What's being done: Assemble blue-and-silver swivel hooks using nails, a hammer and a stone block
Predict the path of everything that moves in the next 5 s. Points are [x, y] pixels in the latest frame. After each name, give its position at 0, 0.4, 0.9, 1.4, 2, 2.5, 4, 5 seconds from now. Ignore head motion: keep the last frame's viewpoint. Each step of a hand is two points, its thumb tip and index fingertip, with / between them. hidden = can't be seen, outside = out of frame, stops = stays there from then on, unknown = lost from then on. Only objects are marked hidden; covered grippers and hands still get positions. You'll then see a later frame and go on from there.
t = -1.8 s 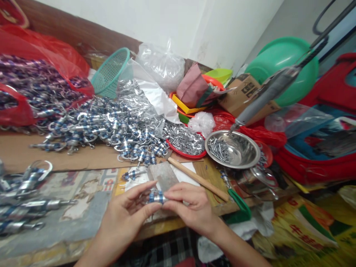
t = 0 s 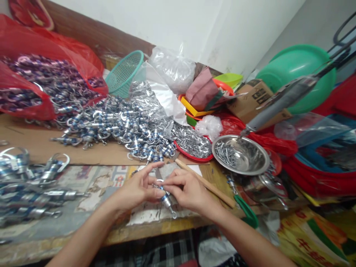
wooden-handled hammer: [205, 182] [205, 182] [205, 182] [189, 169] [189, 171] [208, 180] [216, 203] [216, 203]
grey stone block: [169, 172] [169, 172] [169, 172] [169, 172] [169, 172] [169, 172] [173, 180] [176, 182]
blue-and-silver swivel hook: [165, 198] [165, 199] [166, 199] [166, 197] [165, 198] [166, 198] [172, 230] [153, 212]
left hand: [167, 194]/[164, 165] [168, 194]/[164, 164] [168, 194]/[165, 165] [168, 193]/[164, 165] [168, 191]/[163, 164] [168, 193]/[162, 164] [165, 217]/[169, 218] [148, 217]/[148, 196]
right hand: [164, 187]/[156, 186] [169, 192]/[156, 183] [170, 189]/[160, 186] [188, 171]/[184, 165] [187, 173]/[183, 166] [220, 208]/[210, 188] [169, 202]/[165, 181] [170, 212]/[154, 214]

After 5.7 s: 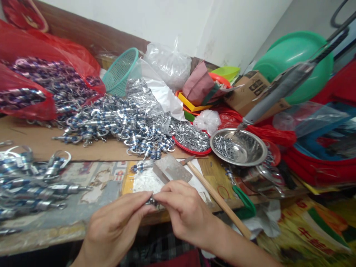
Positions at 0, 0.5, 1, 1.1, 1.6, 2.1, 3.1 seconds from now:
blue-and-silver swivel hook: [152, 200] [153, 205] [152, 203] [151, 204] [127, 203] [129, 206] [170, 186]
left hand: [147, 205]/[155, 197] [146, 207]/[157, 203] [149, 200]/[150, 202] [147, 199]/[150, 201] [128, 205]/[120, 181] [131, 203]/[122, 189] [174, 185]/[162, 173]
right hand: [168, 202]/[151, 203] [166, 206]/[152, 209] [166, 214]/[153, 210] [167, 209]/[152, 209] [156, 189]/[151, 185] [159, 185]/[151, 185] [167, 177]/[162, 177]

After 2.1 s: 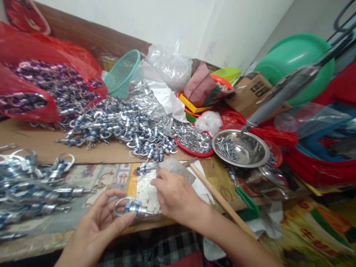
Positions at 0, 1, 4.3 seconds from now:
blue-and-silver swivel hook: [135, 208] [175, 188] hidden
left hand: [137, 206]/[127, 192] [179, 188]/[167, 175] unknown
right hand: [163, 187]/[156, 187] [171, 179]/[166, 179] unknown

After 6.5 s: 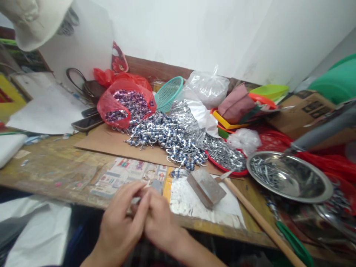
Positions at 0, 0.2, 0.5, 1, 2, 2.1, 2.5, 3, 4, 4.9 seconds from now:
blue-and-silver swivel hook: [179, 173] [180, 173] [175, 173] [181, 167] [210, 193] [207, 191] [207, 193] [205, 196] [205, 197] [205, 199]
left hand: [153, 191]/[155, 179] [176, 174]/[181, 170] [175, 176]/[177, 170] [186, 166]/[185, 167] [205, 183]/[207, 184] [206, 182]/[207, 185] [208, 184]/[211, 189] [211, 191]/[201, 177] [209, 190]/[198, 172] [211, 191]/[199, 172]
right hand: [137, 204]/[130, 193] [221, 158]/[217, 154] [221, 156]/[220, 154] [228, 154]/[226, 155] [216, 194]/[219, 180] [220, 198]/[215, 189] [222, 198]/[212, 192] [221, 185]/[216, 183] [234, 168]/[225, 160] [206, 189]/[203, 190]

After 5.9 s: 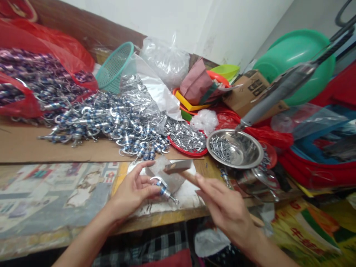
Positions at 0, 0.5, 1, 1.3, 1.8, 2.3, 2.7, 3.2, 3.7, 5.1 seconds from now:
wooden-handled hammer: [195, 179] [202, 176] [216, 194] stops
grey stone block: [165, 177] [165, 177] [165, 177] [165, 177] [165, 172] [167, 172] [167, 172] [167, 172] [164, 172] [159, 173]
blue-and-silver swivel hook: [164, 191] [163, 190] [164, 193] [164, 192] [166, 189] [166, 186] [166, 183] [165, 180] [156, 176] [150, 184]
left hand: [165, 187]/[155, 164] [165, 187]/[157, 169] [163, 188]/[163, 184] [163, 187]/[163, 183] [162, 184]/[164, 180] [162, 183]/[162, 183] [161, 182]/[165, 182] [162, 183]/[163, 170] [153, 176]/[152, 175] [146, 183]/[144, 183]
right hand: [202, 194]/[190, 176] [201, 184]/[198, 171] [136, 150]/[143, 138] [155, 143]/[156, 132] [174, 186]/[177, 168] [185, 147]/[183, 146] [189, 145]/[186, 145] [167, 177]/[162, 173] [162, 197]/[170, 162] [155, 205]/[160, 166]

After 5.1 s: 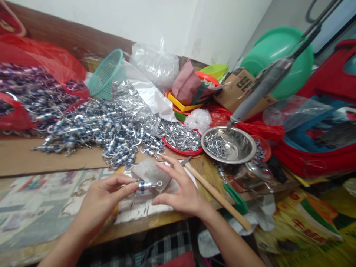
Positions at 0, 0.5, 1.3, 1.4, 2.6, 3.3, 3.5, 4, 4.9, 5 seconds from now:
wooden-handled hammer: [212, 191] [212, 191] [212, 191] [212, 191] [212, 191] [212, 191] [198, 175] [177, 181] [196, 183] [196, 183]
blue-and-silver swivel hook: [144, 185] [148, 193] [149, 196] [151, 196] [149, 191] [150, 191] [150, 191] [151, 191] [152, 186] [153, 186]
left hand: [140, 184]/[138, 185] [148, 193]/[148, 197] [149, 188]/[151, 186] [151, 189]/[150, 179] [151, 187]/[139, 166] [150, 187]/[139, 167] [150, 187]/[139, 166] [150, 187]/[138, 166] [150, 184]/[151, 185] [150, 184]/[152, 185]
right hand: [149, 205]/[152, 167] [164, 198]/[147, 194] [151, 202]/[145, 197] [151, 202]/[147, 195] [156, 184]/[150, 186] [161, 170]/[157, 170] [195, 178]/[195, 171] [182, 195]/[169, 175] [181, 142]/[178, 140] [180, 141]/[179, 140]

